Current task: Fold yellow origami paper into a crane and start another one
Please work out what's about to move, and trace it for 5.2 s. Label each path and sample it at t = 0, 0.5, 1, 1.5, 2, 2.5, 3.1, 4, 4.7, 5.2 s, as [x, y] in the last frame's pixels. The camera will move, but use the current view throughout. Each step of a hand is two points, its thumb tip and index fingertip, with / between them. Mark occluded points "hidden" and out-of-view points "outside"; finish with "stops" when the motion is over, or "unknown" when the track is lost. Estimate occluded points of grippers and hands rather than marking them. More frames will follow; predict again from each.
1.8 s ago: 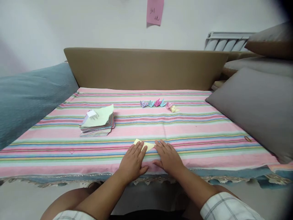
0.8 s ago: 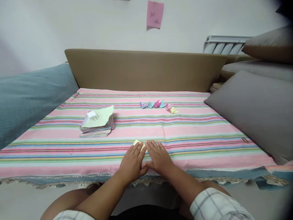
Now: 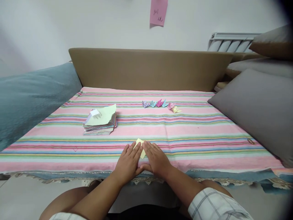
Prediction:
left hand: [143, 166]/[144, 147] [135, 168]/[134, 149] [152, 171]/[148, 146] [153, 169]/[147, 145] [150, 173]/[146, 154] [147, 172]/[147, 153] stops
right hand: [140, 167]/[142, 145] [141, 166]/[142, 147] [142, 163]/[142, 147] [146, 162]/[146, 145] [152, 162]/[149, 151] [157, 151]/[161, 142] [149, 150]/[145, 141] [149, 149]/[143, 140] [149, 150]/[144, 144] [149, 150]/[144, 144]

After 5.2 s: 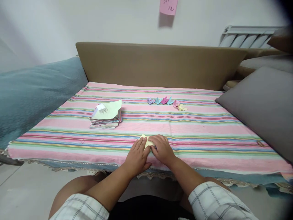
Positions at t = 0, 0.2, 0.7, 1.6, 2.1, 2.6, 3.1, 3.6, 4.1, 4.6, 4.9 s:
left hand: [150, 164]/[151, 148] [150, 165]/[150, 148] [142, 163]/[141, 147] [146, 144]/[150, 139] [146, 144]/[147, 140] [138, 146]/[141, 142] [128, 146]/[133, 142] [143, 153]/[147, 144] [143, 153]/[148, 146] [147, 158]/[152, 149] [148, 159]/[153, 149]
right hand: [153, 145]/[148, 139] [152, 146]/[148, 143] [152, 145]/[148, 145] [150, 145]/[150, 144] [150, 145]/[149, 138] [151, 145]/[149, 138] [151, 146]/[149, 139] [150, 145]/[149, 139] [150, 145]/[149, 139] [155, 144]/[152, 136] [165, 141]/[161, 133]

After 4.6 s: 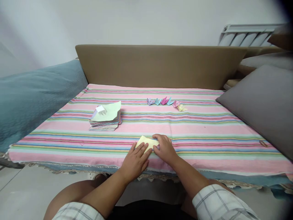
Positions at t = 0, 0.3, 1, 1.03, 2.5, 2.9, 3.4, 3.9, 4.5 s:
right hand: [156, 146]/[152, 137] [165, 142]/[161, 134] [149, 149]/[147, 136] [150, 148]/[147, 136] [152, 151]/[154, 135] [151, 163]/[151, 145] [156, 153]/[157, 140] [148, 154]/[150, 137] [146, 162]/[148, 142]

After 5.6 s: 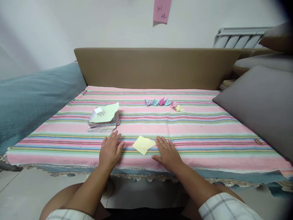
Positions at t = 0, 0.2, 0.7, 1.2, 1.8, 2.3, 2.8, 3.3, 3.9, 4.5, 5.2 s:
left hand: [126, 144]/[125, 136] [148, 154]/[147, 138] [156, 163]/[151, 142] [155, 162]/[151, 145] [153, 163]/[152, 146] [140, 164]/[141, 149] [137, 152]/[136, 145] [153, 159]/[148, 140] [142, 153]/[135, 135] [153, 162]/[150, 144] [152, 160]/[149, 141]
right hand: [152, 156]/[155, 139] [152, 156]/[155, 140] [153, 153]/[155, 138] [151, 155]/[153, 139] [149, 164]/[149, 144] [150, 163]/[149, 145] [149, 163]/[149, 145] [150, 160]/[149, 145] [149, 161]/[149, 145] [157, 156]/[159, 140] [156, 138]/[159, 143]

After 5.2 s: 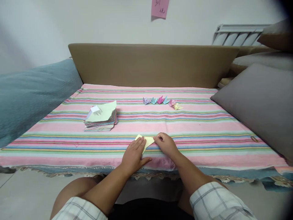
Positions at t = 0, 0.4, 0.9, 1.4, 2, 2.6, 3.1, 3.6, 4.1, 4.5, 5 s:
yellow origami paper: [146, 142] [148, 140] [151, 148] [148, 143] [144, 143] [144, 143] stops
left hand: [150, 159]/[148, 140] [143, 149]/[147, 135] [149, 148]/[151, 139] [144, 141]/[141, 133] [132, 139]/[136, 135] [139, 143]/[141, 141] [142, 146]/[145, 141] [142, 146]/[144, 143] [142, 146]/[145, 142] [145, 145]/[147, 143] [149, 153]/[146, 147]
right hand: [154, 137]/[157, 142] [157, 131]/[155, 136] [152, 139]/[151, 138] [155, 139]/[157, 139] [151, 144]/[149, 143] [151, 144]/[149, 142] [150, 144]/[148, 140] [149, 145]/[147, 138] stops

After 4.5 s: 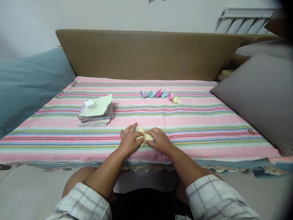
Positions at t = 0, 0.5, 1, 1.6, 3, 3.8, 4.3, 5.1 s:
left hand: [142, 139]/[144, 138] [146, 147]/[143, 141] [144, 147]/[144, 144] [144, 142]/[142, 144] [145, 142]/[143, 125] [146, 140]/[145, 134] [147, 141]/[147, 134] [149, 139]/[149, 130]
right hand: [147, 141]/[145, 133] [147, 141]/[145, 133] [147, 141]/[146, 134] [149, 139]/[145, 135] [147, 141]/[145, 135] [148, 139]/[147, 136] [148, 139]/[147, 134] [151, 131]/[152, 130]

